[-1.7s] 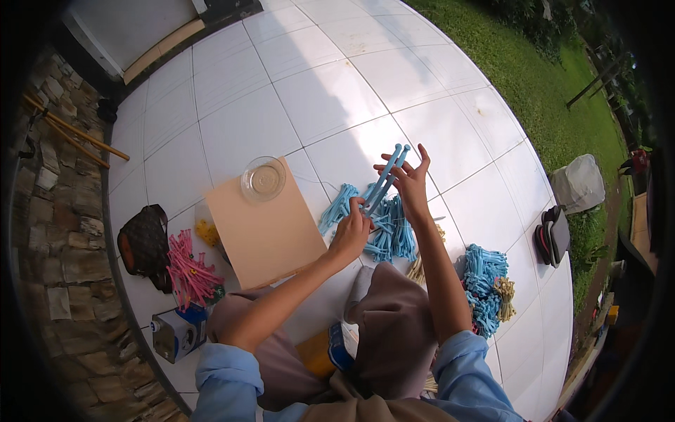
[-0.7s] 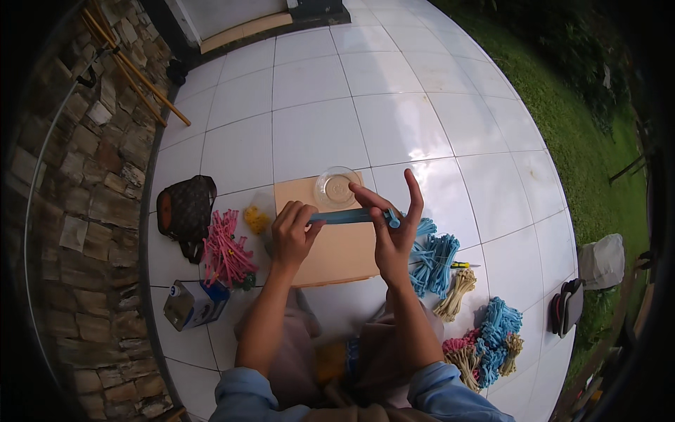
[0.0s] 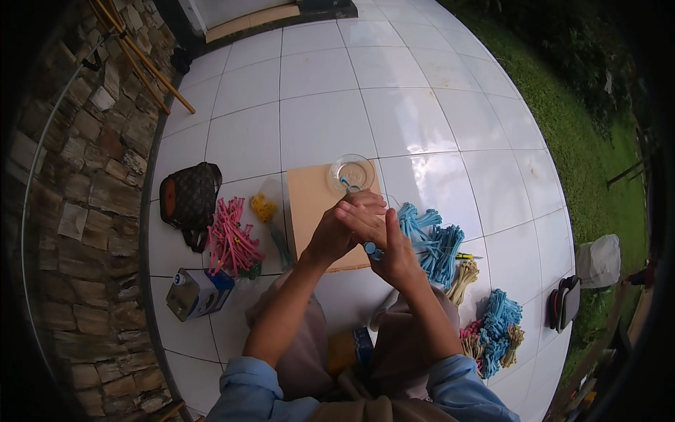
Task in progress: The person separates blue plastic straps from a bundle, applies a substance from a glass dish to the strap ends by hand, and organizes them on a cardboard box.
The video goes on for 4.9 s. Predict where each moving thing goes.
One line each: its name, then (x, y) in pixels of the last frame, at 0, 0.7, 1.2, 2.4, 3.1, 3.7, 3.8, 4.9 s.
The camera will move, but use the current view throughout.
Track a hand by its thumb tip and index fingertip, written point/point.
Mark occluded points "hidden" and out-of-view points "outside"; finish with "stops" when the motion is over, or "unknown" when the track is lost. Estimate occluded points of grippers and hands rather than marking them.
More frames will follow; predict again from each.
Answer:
blue Y-shaped plastic strap: (361, 216) (368, 196) (361, 195) (366, 210) (376, 200) (372, 213) (373, 210) (367, 204)
left hand: (376, 228)/(380, 207) (357, 208)/(349, 202) (333, 200)/(335, 200) (333, 193)/(328, 177) (363, 201)/(362, 206) (361, 220)/(362, 212) (361, 218)/(364, 211) (352, 213)/(357, 205)
right hand: (369, 234)/(384, 206) (401, 191)/(424, 166) (413, 184)/(434, 164) (400, 208)/(408, 173) (378, 199)/(414, 181) (393, 211)/(396, 188) (392, 209)/(400, 187) (387, 200)/(394, 178)

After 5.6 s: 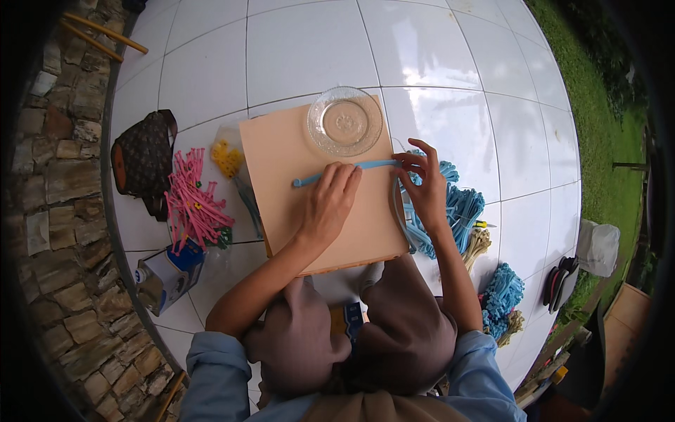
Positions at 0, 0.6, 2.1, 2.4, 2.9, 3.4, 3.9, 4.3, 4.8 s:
right hand: (397, 170)/(412, 141) (404, 175)/(413, 143) (398, 173)/(382, 147) (384, 153)/(364, 120) (383, 152)/(370, 119) (394, 187)/(382, 163) (389, 186)/(377, 161) (392, 181)/(385, 157) (407, 165)/(411, 142)

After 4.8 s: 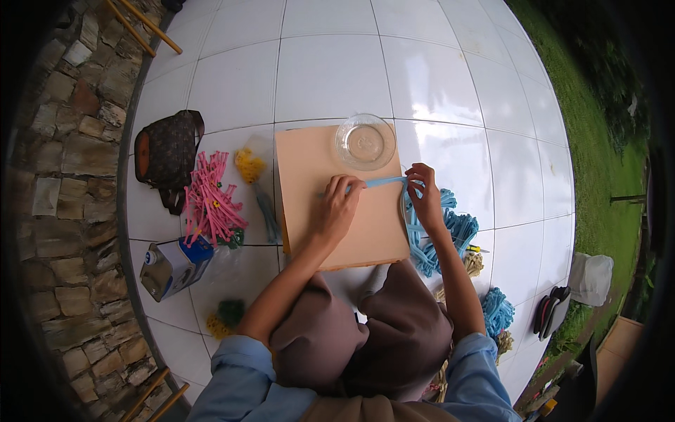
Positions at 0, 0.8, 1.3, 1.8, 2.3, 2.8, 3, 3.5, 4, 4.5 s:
blue Y-shaped plastic strap: (381, 181) (339, 207) (329, 233) (237, 211) (264, 214) (273, 211) (273, 208) hidden hidden hidden
left hand: (354, 193)/(361, 184) (286, 199)/(270, 207) (327, 250)/(330, 221) (240, 214)/(251, 203) (262, 229)/(262, 220) (274, 226)/(273, 218) (259, 212)/(259, 206) (310, 202)/(313, 199) (445, 228)/(446, 226) (416, 236)/(421, 225)
right hand: (410, 185)/(414, 165) (408, 191)/(441, 152) (381, 191)/(399, 163) (253, 227)/(263, 187) (271, 231)/(282, 205) (273, 226)/(286, 206) (277, 223)/(282, 202) (346, 224)/(350, 209) (457, 227)/(461, 216) (445, 234)/(445, 221)

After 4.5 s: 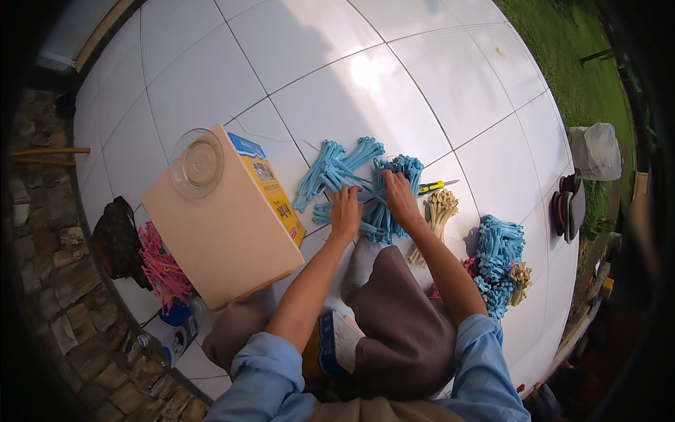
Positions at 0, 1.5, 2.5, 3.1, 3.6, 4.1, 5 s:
blue Y-shaped plastic strap: hidden (290, 178) (329, 237) (271, 247) (255, 262) (185, 270) (201, 290)
left hand: (361, 205)/(360, 190) (234, 265)/(251, 219) (291, 276)/(289, 279) (281, 220)/(305, 211) (254, 227)/(291, 213) (193, 261)/(205, 256) (152, 278)/(139, 241)
right hand: (391, 189)/(384, 175) (353, 202)/(388, 120) (387, 181)/(394, 138) (346, 175)/(365, 131) (258, 226)/(284, 149) (186, 230)/(204, 155) (196, 281)/(177, 213)

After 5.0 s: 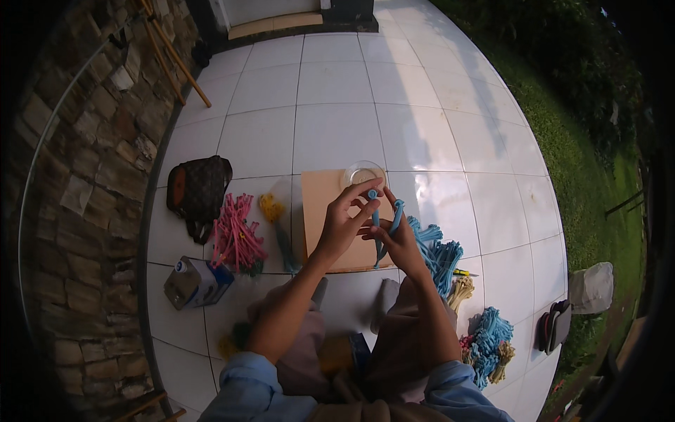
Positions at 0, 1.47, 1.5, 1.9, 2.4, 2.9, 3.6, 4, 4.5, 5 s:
left hand: (376, 202)/(377, 185) (340, 225)/(330, 219) (340, 224)/(330, 219) (333, 223)/(342, 216) (338, 228)/(350, 221) (365, 226)/(372, 218) stops
right hand: (373, 226)/(387, 190) (405, 224)/(417, 184) (404, 222)/(416, 183) (397, 220)/(413, 181) (394, 217)/(410, 178) (395, 217)/(406, 177) (395, 219)/(407, 179) (395, 219)/(410, 180) (398, 220)/(390, 209) (402, 227)/(384, 218)

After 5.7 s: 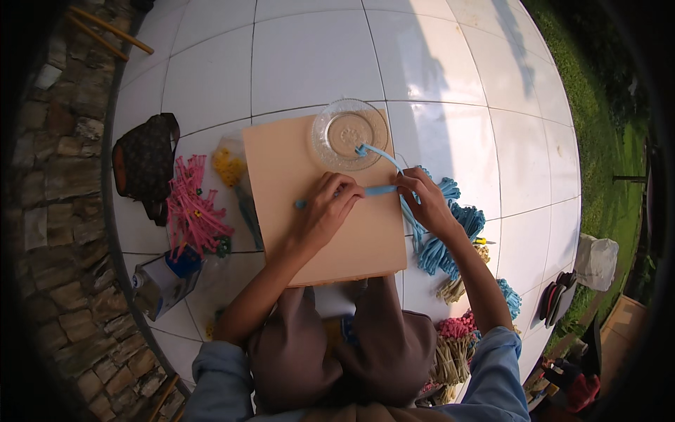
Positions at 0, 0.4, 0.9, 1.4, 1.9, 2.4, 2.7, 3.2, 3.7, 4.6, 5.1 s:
blue Y-shaped plastic strap: (378, 190) (407, 263) outside (169, 220) (242, 244) (258, 220) (258, 217) (255, 220) (253, 225) hidden hidden
left hand: (358, 197)/(359, 193) (356, 246)/(330, 240) (89, 377)/(55, 346) (176, 216)/(184, 199) (234, 209)/(240, 209) (253, 191)/(252, 196) (251, 201)/(244, 197) (252, 207)/(247, 203) (248, 202)/(243, 195) (374, 243)/(375, 233) (449, 212)/(449, 207)
right hand: (402, 190)/(397, 179) (438, 240)/(453, 231) unknown

